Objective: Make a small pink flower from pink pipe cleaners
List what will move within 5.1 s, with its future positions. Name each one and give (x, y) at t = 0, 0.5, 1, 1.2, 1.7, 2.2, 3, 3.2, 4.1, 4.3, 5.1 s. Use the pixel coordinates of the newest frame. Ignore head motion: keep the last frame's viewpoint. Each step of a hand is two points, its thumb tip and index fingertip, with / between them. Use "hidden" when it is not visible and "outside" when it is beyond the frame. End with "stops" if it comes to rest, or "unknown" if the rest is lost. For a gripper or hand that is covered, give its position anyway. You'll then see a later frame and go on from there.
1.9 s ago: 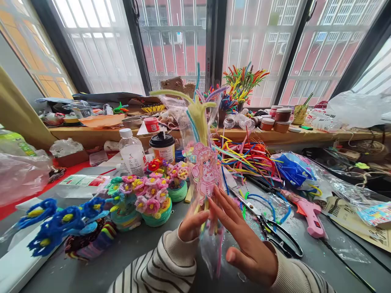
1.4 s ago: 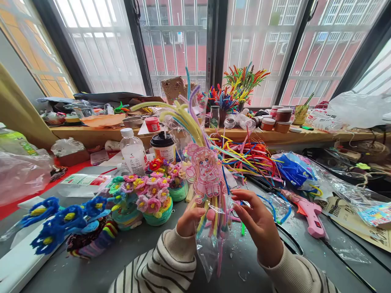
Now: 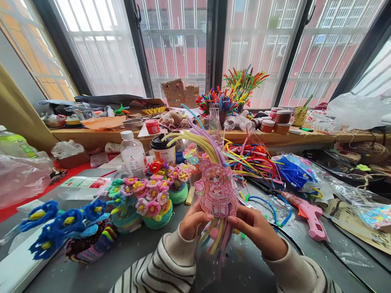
clear bag of pastel pipe cleaners with cartoon girl label: (216, 186) (218, 188) (223, 182) (230, 178) (212, 168) (215, 167) (214, 168) (222, 172) (234, 170) (234, 170) (220, 169)
left hand: (212, 217)/(219, 206) (213, 217)/(223, 204) (221, 207)/(217, 193) (225, 213)/(221, 199) (210, 199)/(206, 192) (214, 200)/(209, 186) (214, 199)/(211, 190) (219, 203)/(218, 194) (219, 208)/(215, 192) (218, 206)/(215, 193) (213, 201)/(214, 192)
right hand: (230, 219)/(225, 220) (228, 220)/(226, 224) (233, 213)/(229, 214) (238, 208)/(234, 205) (227, 226)/(225, 215) (226, 220)/(228, 218) (230, 221)/(229, 213) (239, 203)/(233, 194) (240, 199)/(233, 194) (243, 196)/(237, 181) (229, 203)/(224, 193)

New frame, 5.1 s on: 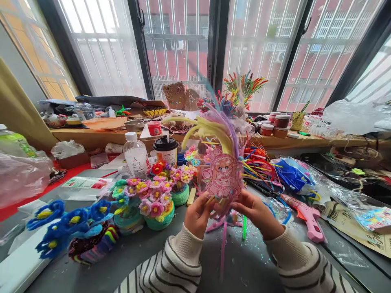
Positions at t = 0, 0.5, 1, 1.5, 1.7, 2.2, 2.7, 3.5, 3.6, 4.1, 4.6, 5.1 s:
clear bag of pastel pipe cleaners with cartoon girl label: (223, 171) (266, 135) (239, 140) stops
pink pipe cleaner flower frame: (225, 222) (225, 222) (225, 222) (225, 222) (225, 222) (225, 222) (226, 217) (226, 212) (226, 213) (228, 215) (228, 211) (227, 209)
left hand: (215, 203)/(216, 194) (211, 201)/(211, 188) (212, 202)/(213, 191) (212, 202)/(213, 193) (212, 202)/(214, 195) (219, 208)/(216, 213) (218, 222)/(220, 217) (227, 212)/(223, 212) (227, 212)/(223, 214) (229, 214)/(222, 217) (227, 209)/(221, 212) (227, 208)/(224, 212)
right hand: (231, 205)/(226, 194) (260, 161)/(260, 158) (242, 154)/(241, 151) (242, 160)/(247, 152) (243, 160)/(248, 153) (246, 175)/(246, 178) (232, 217)/(230, 219) (231, 218)/(227, 218) (231, 219)/(228, 218) (233, 210)/(233, 217) (234, 208)/(232, 213) (238, 209)/(231, 210)

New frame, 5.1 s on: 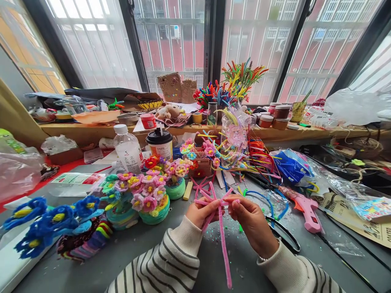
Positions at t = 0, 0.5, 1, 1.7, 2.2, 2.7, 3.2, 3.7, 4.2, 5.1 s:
right hand: (234, 203)/(227, 204) (232, 203)/(235, 205) (232, 204)/(232, 193) (233, 206)/(228, 201) (233, 208)/(226, 204) (233, 209)/(226, 206) (232, 212)/(224, 208) (231, 212)/(224, 208) (232, 206)/(230, 205) (228, 209)/(225, 211)

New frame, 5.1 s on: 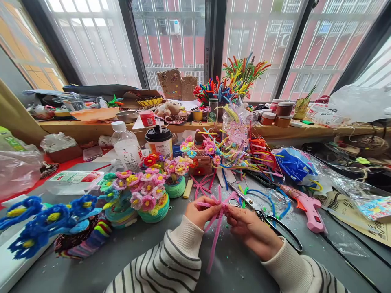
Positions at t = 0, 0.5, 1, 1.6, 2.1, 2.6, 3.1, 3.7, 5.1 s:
left hand: (223, 206)/(215, 207) (222, 204)/(215, 205) (224, 207)/(215, 205) (224, 207)/(218, 209) (223, 209)/(222, 211) (223, 209)/(221, 211) (226, 209)/(218, 199) (224, 206)/(213, 200) (225, 211)/(219, 208)
right hand: (229, 208)/(226, 210) (231, 203)/(227, 207) (233, 212)/(223, 206) (229, 212)/(225, 209) (227, 210)/(230, 219) (230, 214)/(228, 215) (229, 214)/(230, 220) (235, 199)/(231, 215) (231, 212)/(236, 219)

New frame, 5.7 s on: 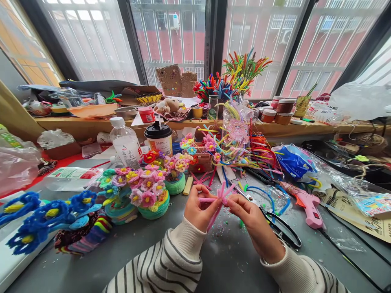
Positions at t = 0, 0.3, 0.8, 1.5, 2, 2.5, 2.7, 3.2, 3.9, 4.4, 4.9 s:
pink pipe cleaner flower frame: (222, 200) (221, 199) (222, 199) (223, 200) (235, 189) (217, 192) (222, 201) (222, 202) (225, 206) (223, 202) (221, 200)
left hand: (223, 200)/(208, 194) (223, 200)/(206, 194) (222, 199)/(207, 194) (223, 199)/(210, 192) (229, 207)/(225, 192) (213, 189)/(214, 191) (220, 195)/(218, 197) (227, 204)/(217, 193) (231, 209)/(216, 193) (227, 204)/(214, 194) (224, 201)/(219, 197)
right hand: (229, 201)/(226, 208) (229, 202)/(228, 208) (233, 198)/(228, 199) (230, 202)/(227, 204) (242, 194)/(239, 190) (233, 199)/(228, 191) (232, 198)/(228, 194) (230, 202)/(225, 201) (234, 198)/(234, 204) (240, 191)/(234, 198) (235, 198)/(232, 198)

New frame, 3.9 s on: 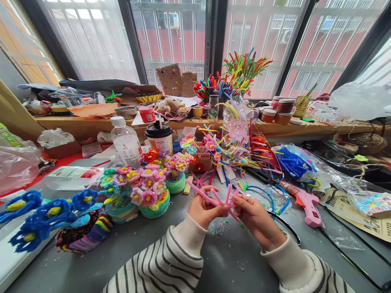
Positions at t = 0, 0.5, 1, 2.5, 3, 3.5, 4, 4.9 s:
pink pipe cleaner flower frame: (225, 205) (224, 201) (222, 200) (221, 202) (220, 202) (219, 200) (220, 202) (221, 206)
bundle of mostly green pipe cleaners: hidden hidden hidden hidden (21, 46) (21, 46) (159, 223) (198, 162)
left hand: (231, 208)/(216, 193) (227, 203)/(214, 193) (224, 200)/(219, 196) (221, 198)/(212, 195) (221, 198)/(210, 195) (220, 198)/(212, 194) (220, 202)/(215, 195) (228, 205)/(216, 200)
right hand: (234, 197)/(234, 203) (241, 190)/(234, 197) (236, 197)/(232, 197) (230, 207)/(229, 200) (231, 201)/(231, 200) (232, 200)/(230, 200) (223, 186)/(209, 170) (254, 162)/(251, 152)

